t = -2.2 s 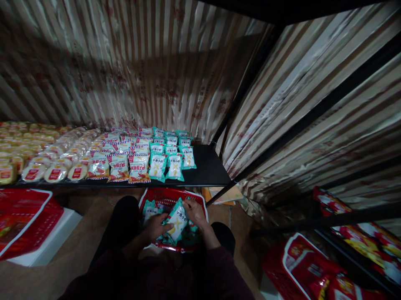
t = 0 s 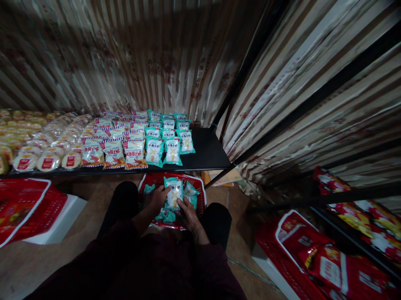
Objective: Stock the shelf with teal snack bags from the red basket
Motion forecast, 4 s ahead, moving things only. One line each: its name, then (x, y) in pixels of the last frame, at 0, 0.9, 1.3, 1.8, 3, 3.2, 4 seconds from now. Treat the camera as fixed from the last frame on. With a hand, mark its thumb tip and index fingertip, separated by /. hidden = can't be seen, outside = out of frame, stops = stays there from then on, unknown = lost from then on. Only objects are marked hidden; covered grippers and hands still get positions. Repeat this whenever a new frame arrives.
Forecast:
teal snack bag: (174, 193) (178, 192) (180, 192) (178, 194) (175, 202) (178, 200) (175, 194)
right hand: (179, 200)/(178, 195) (182, 199)/(181, 193) (183, 202)/(184, 193) (183, 203)/(183, 195) (185, 191)/(182, 188) (187, 189)/(185, 189) (183, 187)/(183, 187)

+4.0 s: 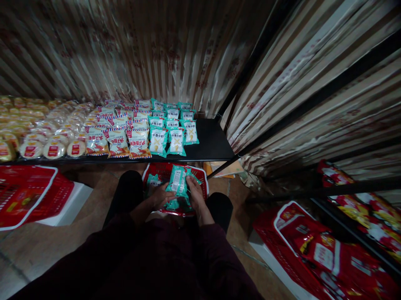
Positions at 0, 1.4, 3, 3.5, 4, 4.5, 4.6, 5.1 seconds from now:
teal snack bag: (179, 183) (186, 182) (199, 158) (201, 154) (201, 146) (199, 141) stops
left hand: (179, 192)/(176, 181) (185, 198)/(184, 184) (196, 168)/(192, 161) (195, 163)/(193, 157) (193, 157)/(191, 149) (193, 154)/(191, 145) stops

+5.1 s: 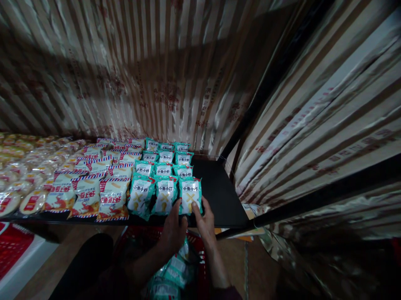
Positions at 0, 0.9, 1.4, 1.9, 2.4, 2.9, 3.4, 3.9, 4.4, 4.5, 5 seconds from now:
left hand: (183, 217)/(181, 200) (186, 213)/(181, 194) (186, 212)/(182, 193) (187, 210)/(182, 191) (187, 205)/(181, 188) (189, 200)/(181, 188) (189, 198)/(179, 187) (188, 207)/(180, 192) (188, 216)/(180, 198) (187, 220)/(181, 202) (174, 248)/(180, 229)
right hand: (195, 202)/(197, 195) (192, 198)/(198, 189) (195, 197)/(199, 192) (192, 196)/(198, 190) (191, 195)/(201, 187) (192, 197)/(199, 187) (192, 196)/(202, 188) (190, 196)/(199, 186) (194, 199)/(203, 189) (194, 201)/(204, 190) (187, 235)/(194, 221)

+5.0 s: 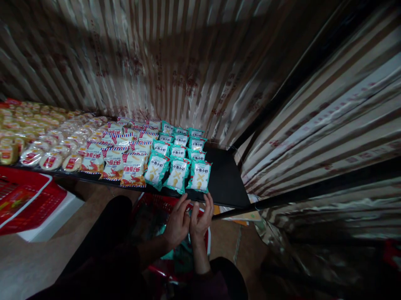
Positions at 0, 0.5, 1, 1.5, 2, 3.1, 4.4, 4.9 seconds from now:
left hand: (186, 212)/(191, 200) (169, 201)/(174, 191) (174, 198)/(176, 185) (175, 195)/(175, 181) (165, 198)/(171, 187) (152, 223)/(158, 214) (149, 235)/(153, 223) (160, 233)/(158, 219)
right hand: (198, 204)/(204, 195) (178, 194)/(179, 184) (177, 183)/(178, 178) (177, 178)/(177, 174) (175, 189)/(175, 182) (170, 229)/(169, 222) (176, 233)/(174, 233) (162, 233)/(162, 235)

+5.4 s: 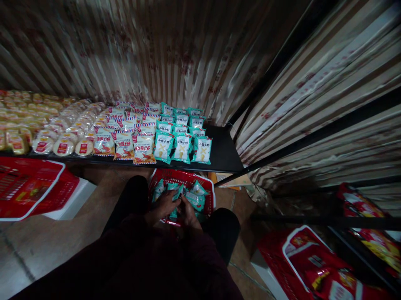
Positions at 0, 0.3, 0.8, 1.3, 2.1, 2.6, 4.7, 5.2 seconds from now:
teal snack bag: (174, 203) (175, 202) (177, 196) (183, 191) (180, 188) (182, 192) (209, 189) (223, 177)
left hand: (179, 200)/(178, 192) (176, 200)/(178, 194) (178, 195)/(174, 196) (177, 191)/(176, 187) (186, 195)/(183, 188) (184, 192)/(185, 192) (203, 192)/(201, 190) (216, 181)/(214, 177)

